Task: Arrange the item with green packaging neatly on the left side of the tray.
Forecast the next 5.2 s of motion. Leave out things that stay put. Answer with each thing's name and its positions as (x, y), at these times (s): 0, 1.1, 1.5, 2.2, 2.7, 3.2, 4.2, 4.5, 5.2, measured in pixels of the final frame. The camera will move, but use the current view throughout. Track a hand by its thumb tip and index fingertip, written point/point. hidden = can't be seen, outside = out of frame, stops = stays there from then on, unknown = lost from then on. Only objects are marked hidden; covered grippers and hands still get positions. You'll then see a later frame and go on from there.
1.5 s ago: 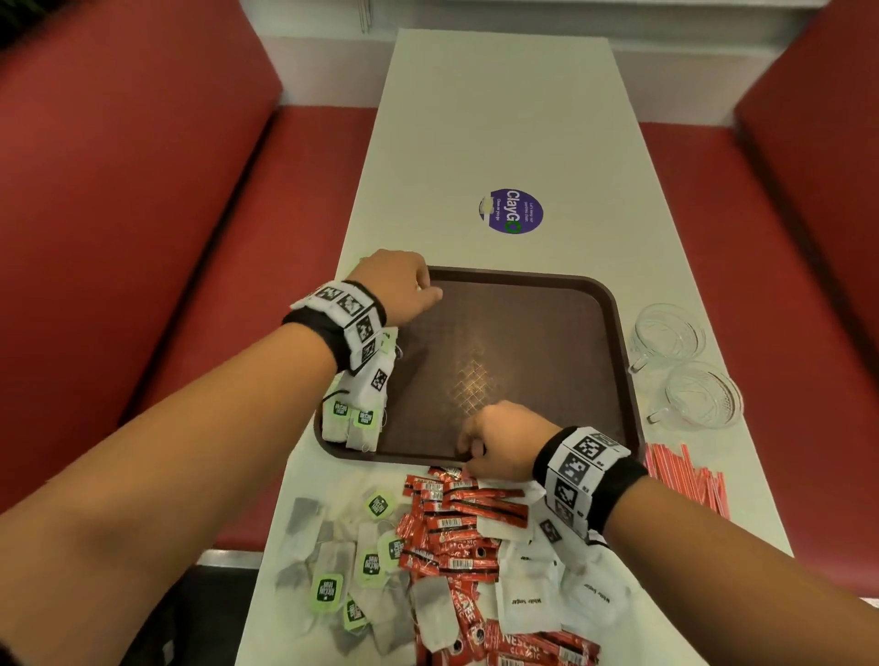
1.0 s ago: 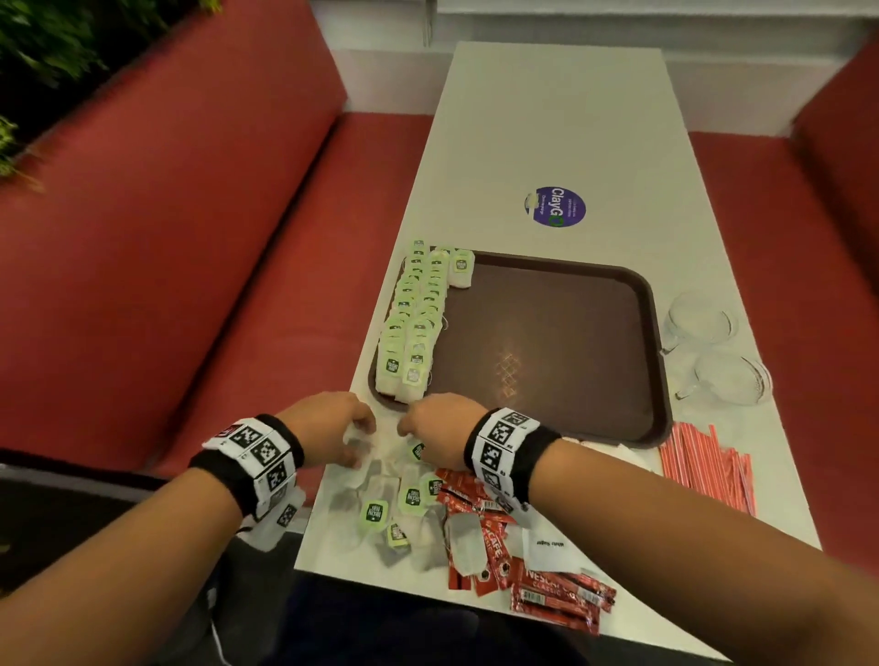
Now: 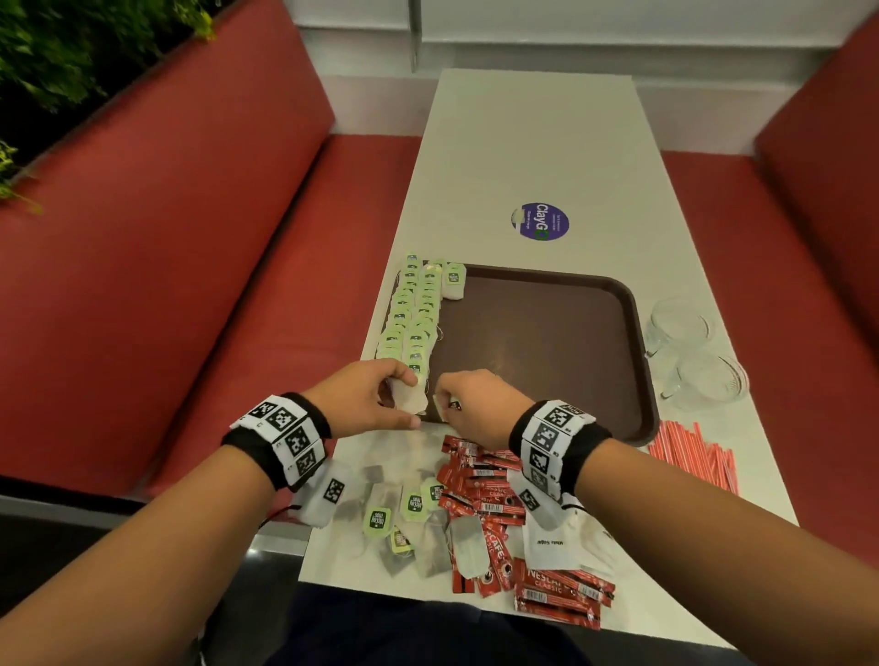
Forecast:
tea bag with green tag: (408, 395) (465, 334) (471, 319) (455, 285) hidden hidden hidden hidden hidden
tea bag with green tag: (453, 404) (489, 344) (493, 333) (507, 344) (487, 342) (496, 329) (452, 295) stops
left hand: (415, 423)/(413, 389) (474, 338)/(480, 323) (471, 329)/(475, 318) (452, 276)/(453, 267) (465, 309)/(461, 293) (511, 306)/(502, 309) (447, 282)/(450, 274) (455, 286)/(454, 273) (469, 298)/(473, 299)
right hand: (449, 406)/(445, 411) (469, 351)/(462, 341) (466, 331)/(469, 335) (497, 347)/(492, 349) (493, 347)/(486, 340) (499, 327)/(496, 328) (511, 428)/(501, 424) (512, 427)/(500, 423) (489, 426)/(487, 418)

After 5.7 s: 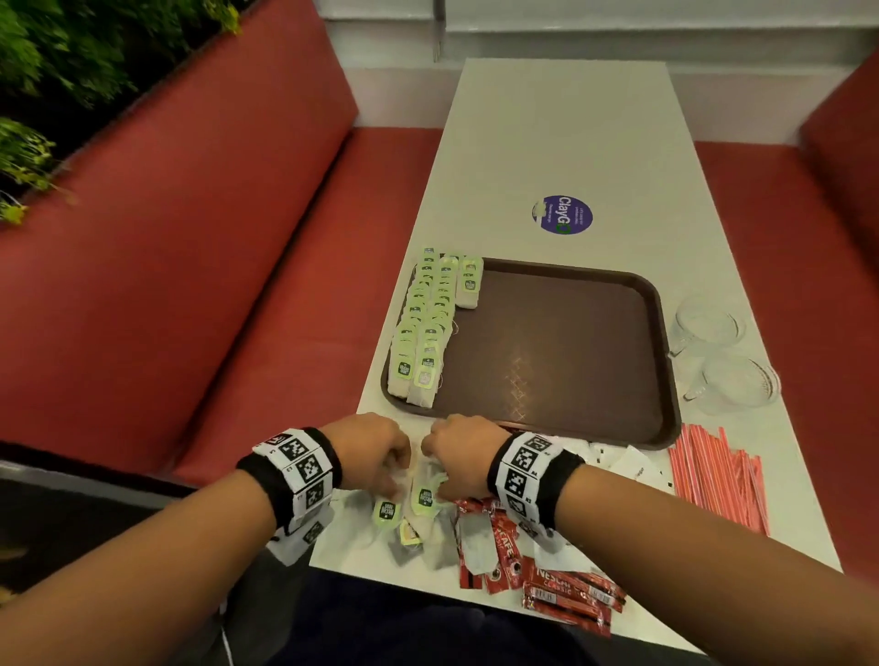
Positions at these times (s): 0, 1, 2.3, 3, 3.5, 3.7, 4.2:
tea bag with green tag: (387, 505) (404, 438) (441, 357) (444, 348) (450, 354) stops
tea bag with green tag: (424, 489) hidden (494, 371) (510, 380) (500, 372) (503, 370) (520, 346)
left hand: (399, 495)/(402, 466) (403, 420)/(406, 421) (443, 356)/(443, 352) (438, 350)/(435, 348) (450, 361)/(449, 357) (453, 361)/(455, 354) (434, 354)/(439, 348)
right hand: (436, 492)/(436, 457) (463, 427)/(446, 419) (464, 376)/(480, 377) (495, 355)/(496, 364) (482, 343)/(479, 357) (482, 340)/(480, 353) (484, 349)/(492, 355)

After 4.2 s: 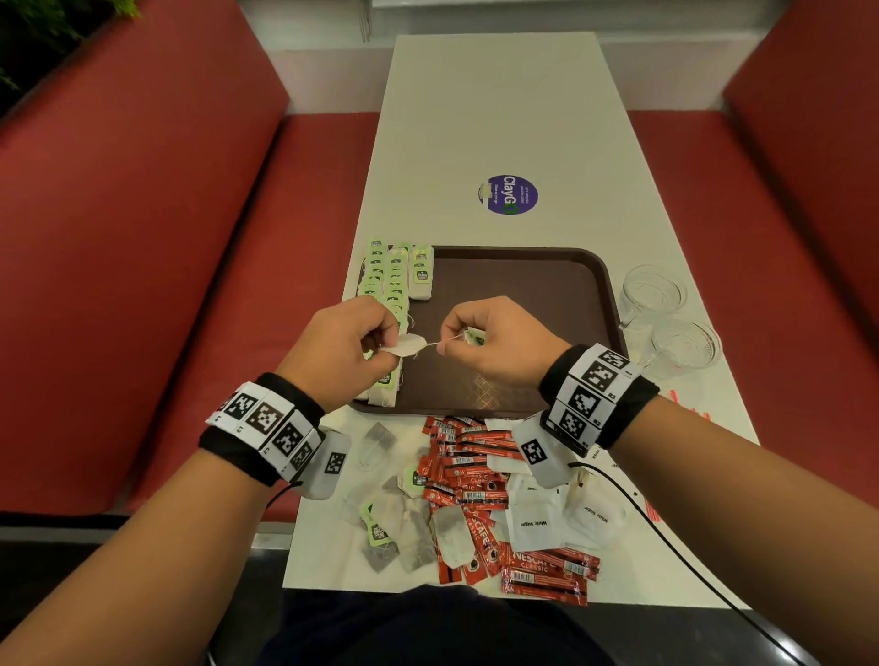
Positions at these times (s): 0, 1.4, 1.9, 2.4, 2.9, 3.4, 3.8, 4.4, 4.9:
tea bag with green tag: (405, 346) (409, 344) (405, 323) (405, 318) (400, 320) (398, 326) (374, 313) (363, 309) (380, 319)
tea bag with green tag: (474, 338) (473, 320) (478, 323) (476, 326) (482, 313) (480, 314) (463, 322) stops
tea bag with green tag: hidden hidden hidden hidden hidden hidden (478, 321) (475, 310) (478, 303)
left hand: (389, 354)/(392, 348) (411, 344)/(397, 339) (388, 330)/(376, 333) (391, 323)/(380, 325) (399, 322)/(375, 323) (393, 320)/(379, 311) (371, 299)/(356, 294) (362, 320)/(385, 300) (430, 307)/(428, 309)
right hand: (439, 344)/(448, 349) (437, 319)/(435, 326) (427, 327)/(427, 328) (423, 332)/(424, 335) (453, 314)/(449, 323) (436, 307)/(434, 317) (434, 330)/(423, 310) (450, 313)/(438, 291) (447, 299)/(447, 305)

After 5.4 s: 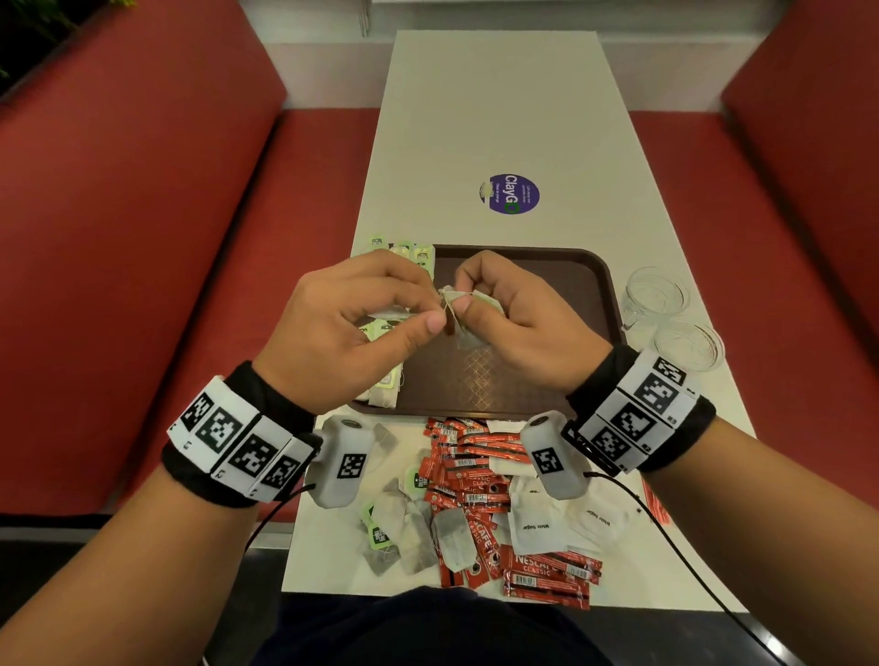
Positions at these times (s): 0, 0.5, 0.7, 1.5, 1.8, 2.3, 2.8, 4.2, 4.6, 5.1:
tea bag with green tag: (380, 328) (396, 343) (396, 334) (396, 300) (396, 288) (424, 314) (408, 310) (424, 299) hidden hidden
tea bag with green tag: (467, 316) (458, 297) (458, 289) (462, 303) (470, 302) (463, 310) (487, 313) (471, 319) (466, 312) (422, 304)
tea bag with green tag: (488, 301) (490, 298) (491, 295) (499, 289) (488, 292) (477, 310) (496, 317) (493, 312) (490, 319) (493, 308)
left hand: (435, 313)/(433, 314) (451, 331)/(457, 326) (448, 327)/(455, 327) (417, 277)/(421, 284) (397, 297)/(412, 268) (437, 313)/(434, 302) (405, 305)/(412, 276) (467, 264)/(450, 280) (459, 303)/(456, 302) (420, 288)/(422, 284)
right hand: (455, 296)/(458, 303) (455, 290)/(460, 293) (454, 282)/(464, 289) (464, 277)/(467, 288) (468, 291)/(455, 284) (427, 322)/(429, 309) (474, 320)/(465, 303) (461, 310)/(471, 325) (456, 325)/(467, 329) (481, 308)/(485, 312)

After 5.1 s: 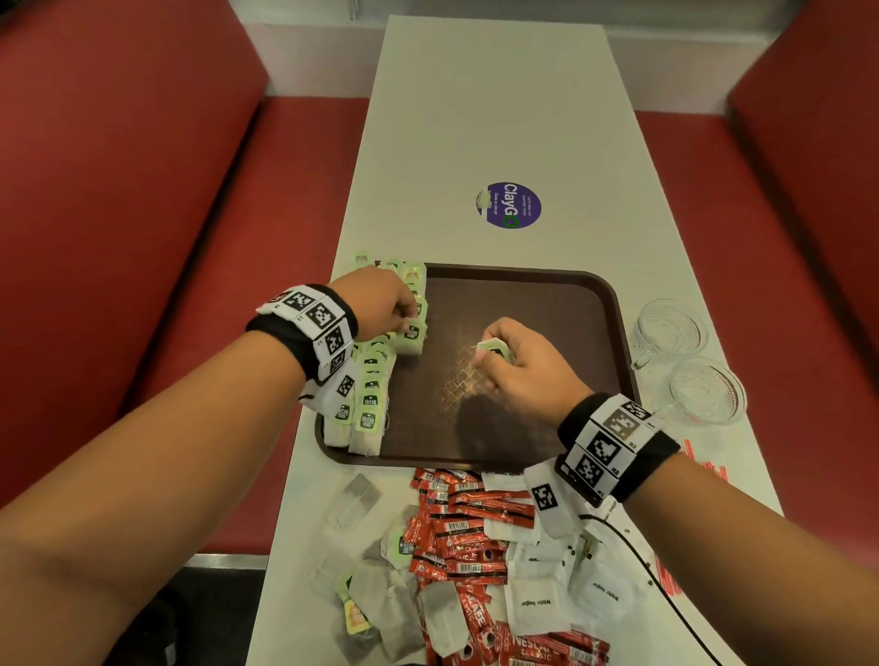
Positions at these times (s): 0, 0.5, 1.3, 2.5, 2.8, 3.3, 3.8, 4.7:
tea bag with green tag: (492, 350) (479, 376) (483, 370) (410, 343) (415, 351) (410, 345) stops
tea bag with green tag: (331, 575) (331, 575) (331, 575) (331, 575) (331, 575) (331, 575) (337, 550) (348, 502)
tea bag with green tag: (353, 503) (353, 503) (353, 503) (353, 503) (353, 503) (353, 503) (341, 512) (405, 460)
left hand: (408, 320)/(410, 313) (413, 305)/(404, 288) (473, 350)/(465, 346) (406, 317)/(392, 317) (426, 331)/(401, 333) (381, 437)/(368, 446) (355, 555)/(325, 543) (349, 521)/(356, 490)
right hand: (478, 350)/(482, 355) (466, 375)/(466, 379) (464, 369)/(469, 364) (481, 468)/(472, 459) (481, 470)/(474, 461) (426, 488)/(426, 465) (366, 502)/(345, 497) (401, 466)/(396, 460)

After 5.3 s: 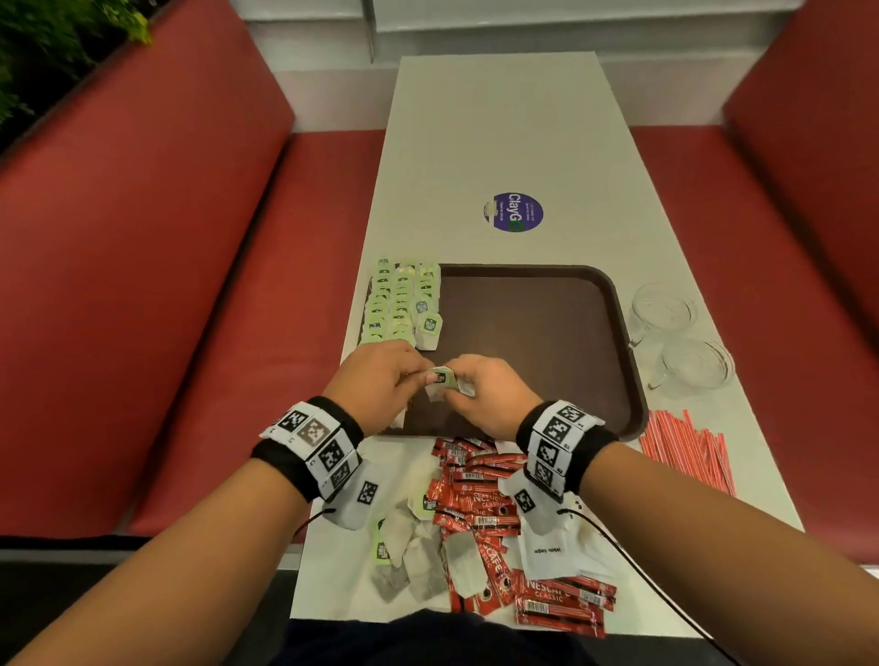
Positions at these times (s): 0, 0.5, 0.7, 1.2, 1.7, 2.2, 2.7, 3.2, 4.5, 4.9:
tea bag with green tag: (439, 382) (427, 339) (428, 338) (429, 348) (429, 347) (430, 346) hidden hidden hidden hidden
tea bag with green tag: (466, 389) (503, 367) (506, 370) (501, 372) (489, 353) (464, 331) (427, 349) (429, 364) (418, 361) (418, 361)
left hand: (432, 374)/(435, 378) (420, 330)/(411, 332) (424, 327)/(398, 321) (442, 322)/(418, 317) (485, 343)/(481, 333) (456, 319)/(455, 320) (425, 335)/(413, 330) (439, 344)/(423, 333) (397, 558)/(405, 497) (388, 544)/(382, 529)
right hand: (436, 392)/(439, 395) (500, 377)/(503, 364) (506, 379)/(510, 371) (500, 378)/(507, 378) (481, 349)/(489, 353) (470, 373)/(470, 347) (498, 433)/(491, 428) (500, 433)/(493, 431) (417, 472)/(423, 468) (424, 452)/(405, 419)

